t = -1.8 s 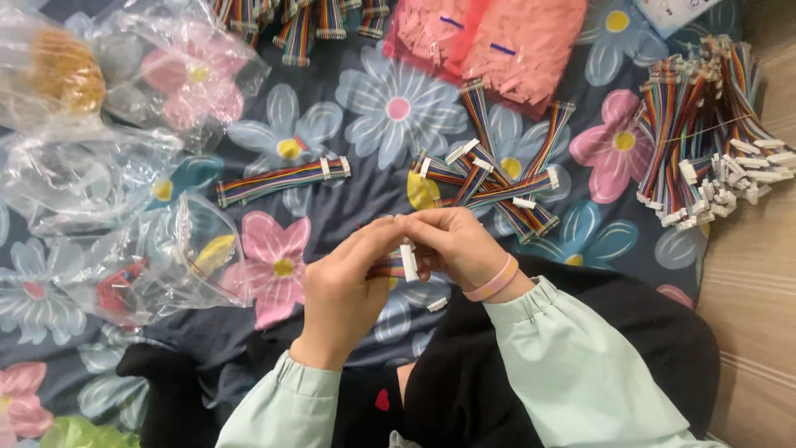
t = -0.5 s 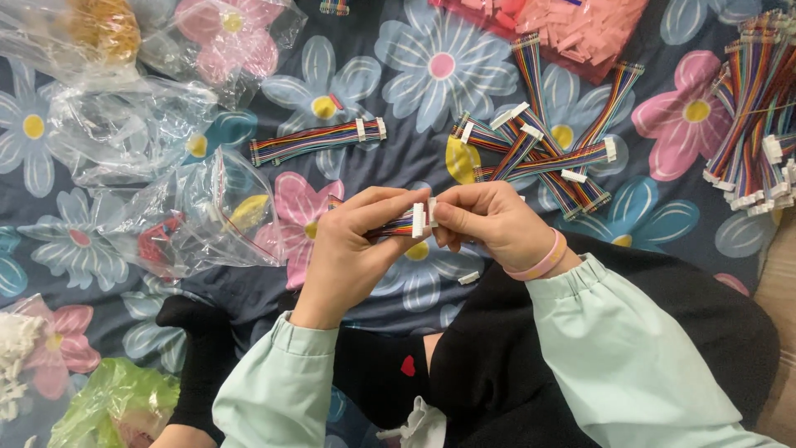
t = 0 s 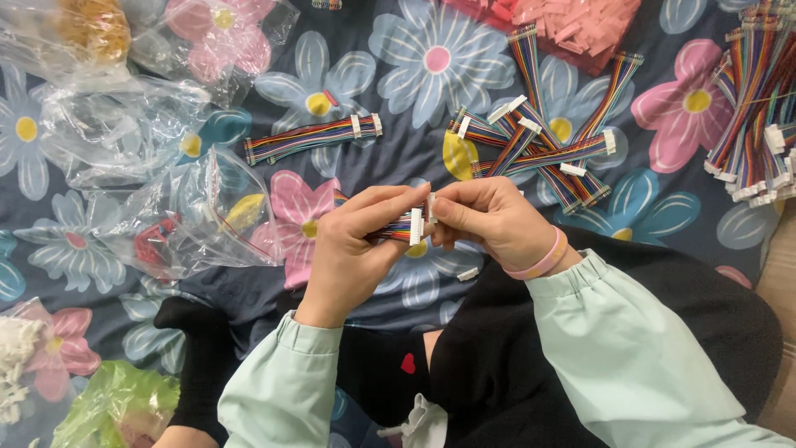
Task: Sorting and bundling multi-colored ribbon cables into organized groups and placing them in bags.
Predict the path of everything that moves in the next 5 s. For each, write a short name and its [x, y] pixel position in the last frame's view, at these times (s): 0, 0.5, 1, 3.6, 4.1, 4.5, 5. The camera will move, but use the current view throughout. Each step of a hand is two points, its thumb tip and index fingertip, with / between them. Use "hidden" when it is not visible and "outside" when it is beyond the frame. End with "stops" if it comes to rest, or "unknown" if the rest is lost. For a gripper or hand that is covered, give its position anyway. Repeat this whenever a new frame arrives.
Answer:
rainbow ribbon cable with wide white connector: [388, 230] [375, 230] [393, 215] hidden [385, 184] [308, 171] [316, 207]
rainbow ribbon cable: [383, 215] [381, 221] [414, 216] [426, 196] [437, 184] [312, 65] [312, 65]
rainbow ribbon cable: [507, 158] [507, 158] [507, 158] [507, 158] [507, 158] [480, 194] [448, 218]
left hand: [424, 233]/[426, 189] [417, 231]/[420, 207] [395, 210]/[407, 202] [493, 395]/[557, 350] [408, 186]/[418, 175] [358, 176]/[363, 162] [371, 203]/[369, 194]
right hand: [436, 204]/[425, 212] [432, 221]/[424, 231] [446, 202]/[439, 213] [464, 186]/[459, 199] [479, 176]/[469, 178] [513, 155]/[519, 139] [493, 190]/[482, 180]

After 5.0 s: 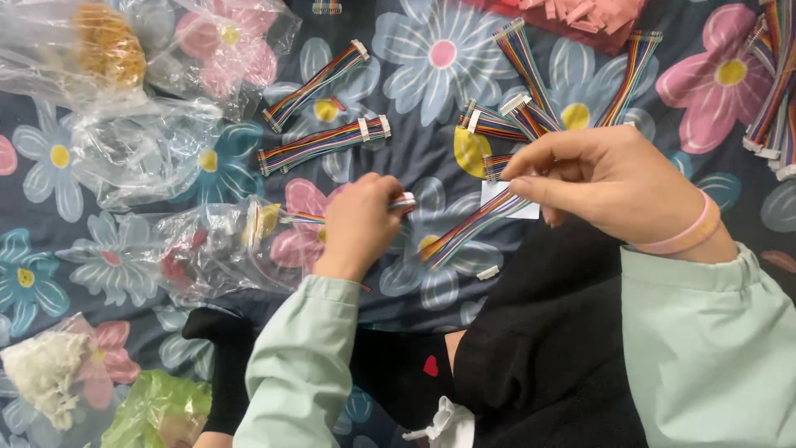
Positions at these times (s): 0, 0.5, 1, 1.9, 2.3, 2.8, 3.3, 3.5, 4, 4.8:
rainbow ribbon cable with wide white connector: [342, 214] [391, 204] [394, 204] [398, 236] [400, 238] [378, 225] [355, 217] [360, 216] [408, 216] [417, 242]
rainbow ribbon cable: [473, 224] [444, 249] [434, 237] [410, 222] [424, 216] [415, 233] [421, 269] [425, 260] [442, 229] [435, 221]
left hand: [397, 207]/[395, 198] [404, 204]/[402, 190] [439, 207]/[443, 187] [446, 223]/[449, 192] [452, 222]/[448, 189] [427, 206]/[431, 192] [407, 197]/[397, 197] [404, 197]/[396, 197] [441, 214]/[452, 182] [435, 234]/[453, 195]
right hand: [520, 192]/[508, 182] [461, 204]/[454, 205] [456, 193]/[450, 194] [461, 206]/[459, 166] [461, 201]/[451, 207] [449, 223]/[439, 228] [456, 230]/[463, 236] [460, 224]/[458, 219] [458, 204]/[453, 193] [465, 207]/[461, 191]

